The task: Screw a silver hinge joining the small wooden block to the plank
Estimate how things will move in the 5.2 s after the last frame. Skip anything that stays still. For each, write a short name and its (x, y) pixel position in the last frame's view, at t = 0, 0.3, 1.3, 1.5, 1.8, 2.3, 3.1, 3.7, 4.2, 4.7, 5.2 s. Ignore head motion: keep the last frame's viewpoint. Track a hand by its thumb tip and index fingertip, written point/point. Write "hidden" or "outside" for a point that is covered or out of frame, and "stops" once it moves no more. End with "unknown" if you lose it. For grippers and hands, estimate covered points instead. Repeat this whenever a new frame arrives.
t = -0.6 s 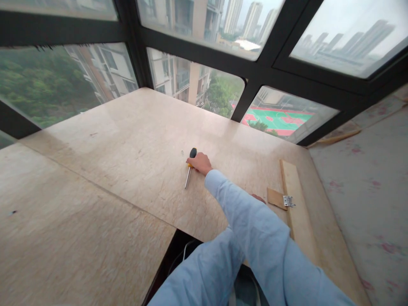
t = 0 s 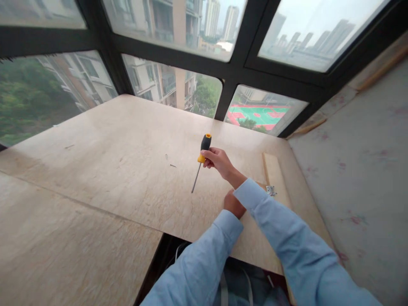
yellow and black screwdriver: (202, 157) (260, 167) (311, 200) (313, 200) (313, 201) (317, 203) (318, 201) (342, 177) (321, 164) (308, 168) (305, 169)
long wooden plank: (279, 196) (279, 196) (279, 196) (297, 218) (298, 219) (302, 222) (289, 220) (292, 214) (291, 210) stops
silver hinge: (271, 190) (271, 190) (271, 190) (271, 190) (272, 188) (280, 187) (267, 188) (269, 190) (266, 190) stops
left hand: (250, 193)/(248, 190) (241, 198)/(247, 197) (273, 203)/(274, 205) (286, 206)/(281, 209) (287, 206)/(280, 207) (286, 200)/(281, 201) (283, 199)/(275, 198) (289, 199)/(278, 198) (288, 198)/(276, 196) stops
right hand: (200, 152)/(203, 156) (261, 163)/(256, 165) (309, 195)/(299, 193) (310, 195)/(300, 194) (312, 196)/(301, 195) (316, 197)/(305, 196) (315, 197)/(304, 196) (347, 178)/(336, 175) (316, 165)/(316, 160) (299, 173)/(301, 168) (297, 173)/(299, 168)

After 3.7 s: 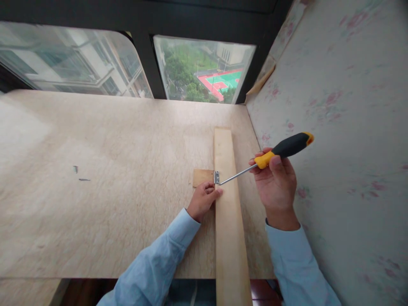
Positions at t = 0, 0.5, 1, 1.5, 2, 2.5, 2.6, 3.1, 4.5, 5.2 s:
yellow and black screwdriver: (265, 160) (235, 148) (227, 156) (224, 156) (225, 155) (225, 156) (224, 157) (223, 158) (219, 159) (225, 160)
right hand: (275, 158)/(266, 153) (235, 147)/(238, 138) (224, 160)/(228, 152) (222, 160)/(226, 152) (223, 159)/(226, 152) (224, 160)/(225, 151) (225, 161)/(223, 151) (226, 163)/(236, 130) (226, 157)/(228, 137) (225, 155)/(242, 142)

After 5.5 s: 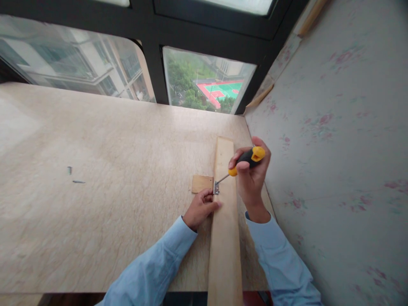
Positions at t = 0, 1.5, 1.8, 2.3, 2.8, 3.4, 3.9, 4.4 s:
yellow and black screwdriver: (235, 170) (236, 173) (232, 174) (233, 172) (234, 173) (237, 179) (236, 176) (236, 175)
right hand: (242, 162)/(252, 143) (245, 165)/(249, 148) (241, 177)/(241, 154) (239, 171)/(244, 144) (227, 166)/(247, 149) (244, 183)/(251, 164) (251, 176)/(249, 146) (247, 171)/(252, 145)

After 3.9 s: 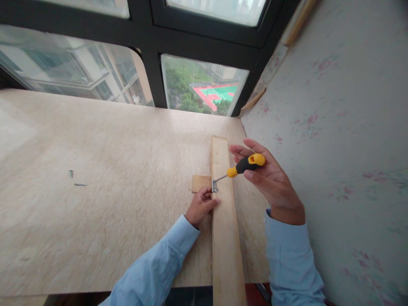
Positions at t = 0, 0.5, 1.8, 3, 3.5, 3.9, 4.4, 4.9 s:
right hand: (246, 171)/(244, 144) (243, 167)/(247, 143) (233, 168)/(244, 144) (238, 162)/(252, 146) (236, 161)/(252, 152) (233, 171)/(238, 149) (242, 177)/(244, 151) (241, 176)/(244, 149)

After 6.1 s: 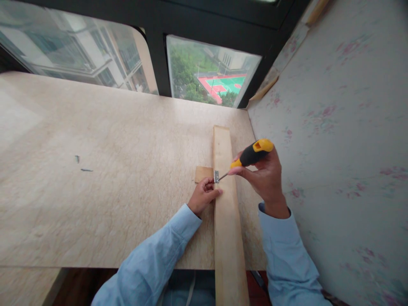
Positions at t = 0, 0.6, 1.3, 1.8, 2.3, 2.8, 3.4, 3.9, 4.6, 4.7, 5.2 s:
right hand: (230, 171)/(246, 151) (249, 161)/(240, 143) (237, 166)/(246, 136) (239, 172)/(256, 152) (238, 176)/(240, 152) (242, 169)/(245, 139) (236, 169)/(243, 137) (234, 166)/(241, 139) (240, 173)/(248, 137) (245, 172)/(245, 140) (241, 171)/(246, 136)

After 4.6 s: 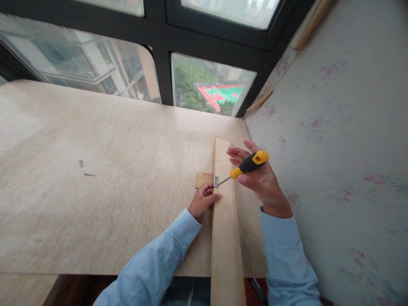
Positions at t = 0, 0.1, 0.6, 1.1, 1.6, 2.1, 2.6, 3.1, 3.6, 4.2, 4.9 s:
right hand: (239, 178)/(246, 145) (244, 177)/(243, 148) (240, 176)/(244, 144) (240, 178)/(249, 146) (237, 180)/(248, 150) (235, 176)/(251, 156) (235, 172)/(242, 153) (251, 174)/(251, 146) (243, 175)/(245, 145) (238, 176)/(248, 145) (245, 177)/(256, 140)

